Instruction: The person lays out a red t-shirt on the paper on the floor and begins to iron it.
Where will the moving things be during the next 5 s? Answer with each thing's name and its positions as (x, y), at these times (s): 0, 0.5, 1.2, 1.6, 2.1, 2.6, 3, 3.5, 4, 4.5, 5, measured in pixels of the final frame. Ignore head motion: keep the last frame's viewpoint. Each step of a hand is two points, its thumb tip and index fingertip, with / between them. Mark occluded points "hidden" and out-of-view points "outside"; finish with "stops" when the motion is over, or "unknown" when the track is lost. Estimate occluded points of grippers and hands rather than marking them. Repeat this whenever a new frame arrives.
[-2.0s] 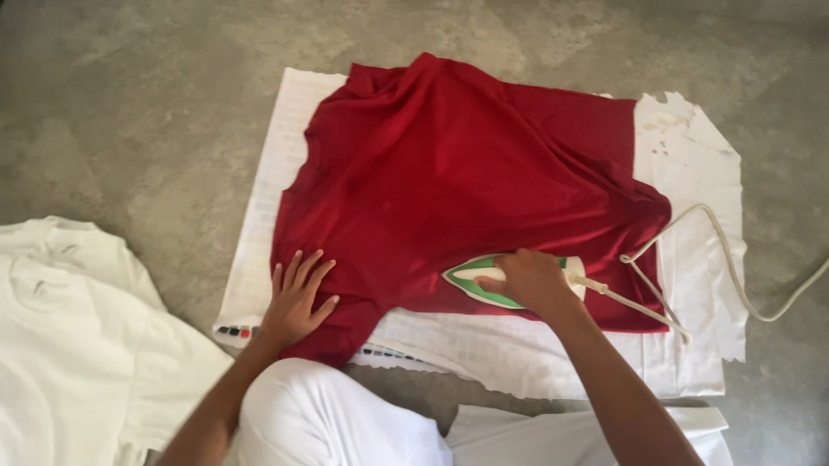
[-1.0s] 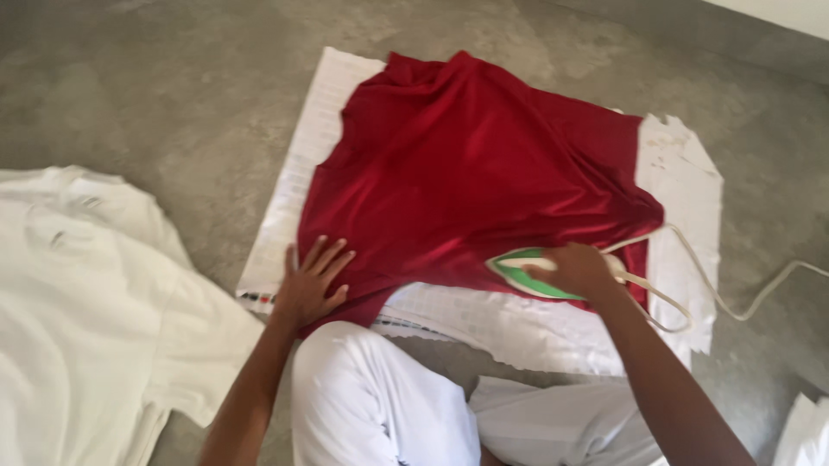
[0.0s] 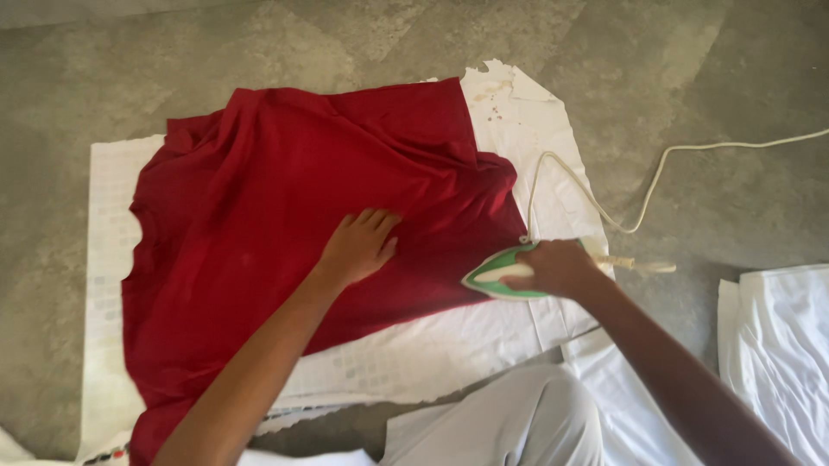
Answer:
green and white iron: (523, 271) (515, 274) (518, 275) (496, 270) (473, 285) (442, 302) (294, 322) (347, 293) (360, 308) (269, 321) (177, 368)
red t-shirt: (311, 227) (299, 231) (306, 233) (313, 228) (313, 228) (334, 228) (318, 231) (328, 220) stops
left hand: (396, 240)/(397, 222) (446, 138)/(457, 129) (466, 108)/(468, 87) (415, 210)/(417, 191) (310, 316)/(262, 295) (163, 354)/(119, 338) (123, 342)/(123, 344) (135, 277)/(135, 276) (136, 348)/(118, 327) (174, 402)/(154, 371) (179, 427)/(158, 407)
right hand: (503, 284)/(523, 270) (486, 292)/(514, 279) (486, 293)/(514, 280) (464, 289)/(490, 279) (448, 302)/(470, 282) (404, 307)/(437, 288) (256, 344)/(293, 314) (299, 287)/(353, 275) (326, 296)/(374, 298) (222, 326)/(283, 308) (130, 384)/(186, 352)

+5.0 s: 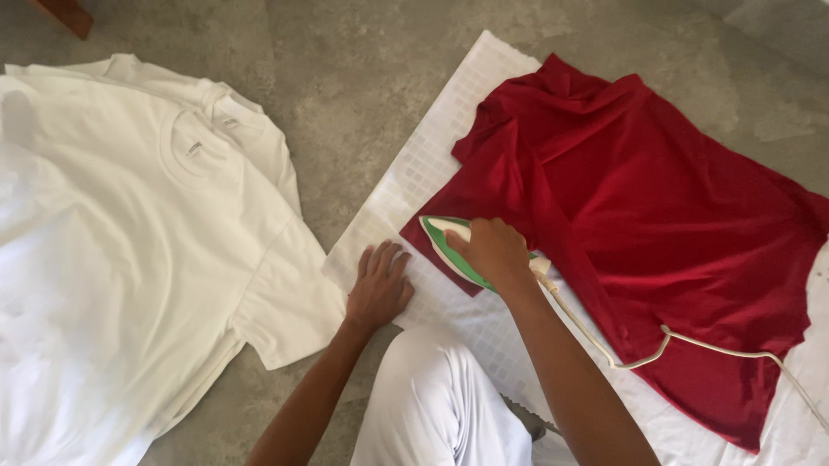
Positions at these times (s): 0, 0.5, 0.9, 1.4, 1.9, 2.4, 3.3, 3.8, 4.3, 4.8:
green and white iron: (469, 252) (457, 247) (506, 269) (444, 254) (432, 257) (471, 277) (465, 245) (458, 250) (477, 251) (499, 207)
left hand: (406, 283)/(407, 258) (403, 280)/(405, 248) (402, 271)/(403, 240) (392, 273)/(393, 250) (392, 274)/(385, 270) (393, 276)/(402, 259) (400, 277)/(412, 257) stops
right hand: (442, 238)/(472, 243) (435, 226)/(467, 234) (479, 241)/(510, 251) (420, 238)/(451, 242) (408, 241)/(439, 244) (446, 254)/(476, 262) (443, 226)/(474, 236) (442, 223)/(468, 232) (463, 218)/(487, 231) (493, 165)/(506, 192)

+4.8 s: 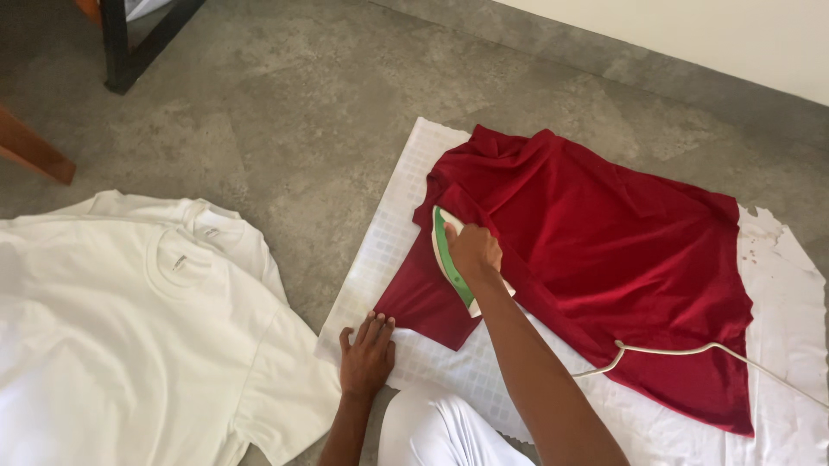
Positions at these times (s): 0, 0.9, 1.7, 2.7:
green and white iron: (461, 259) (588, 352) (547, 326) (455, 259)
red t-shirt: (583, 261) (597, 263) (565, 271) (561, 264)
left hand: (385, 338)/(391, 320) (395, 309)/(385, 310) (403, 257)/(386, 241) (389, 342)/(389, 318)
right hand: (447, 225)/(464, 244) (576, 317)/(595, 335) (515, 302)/(536, 302) (421, 237)/(447, 241)

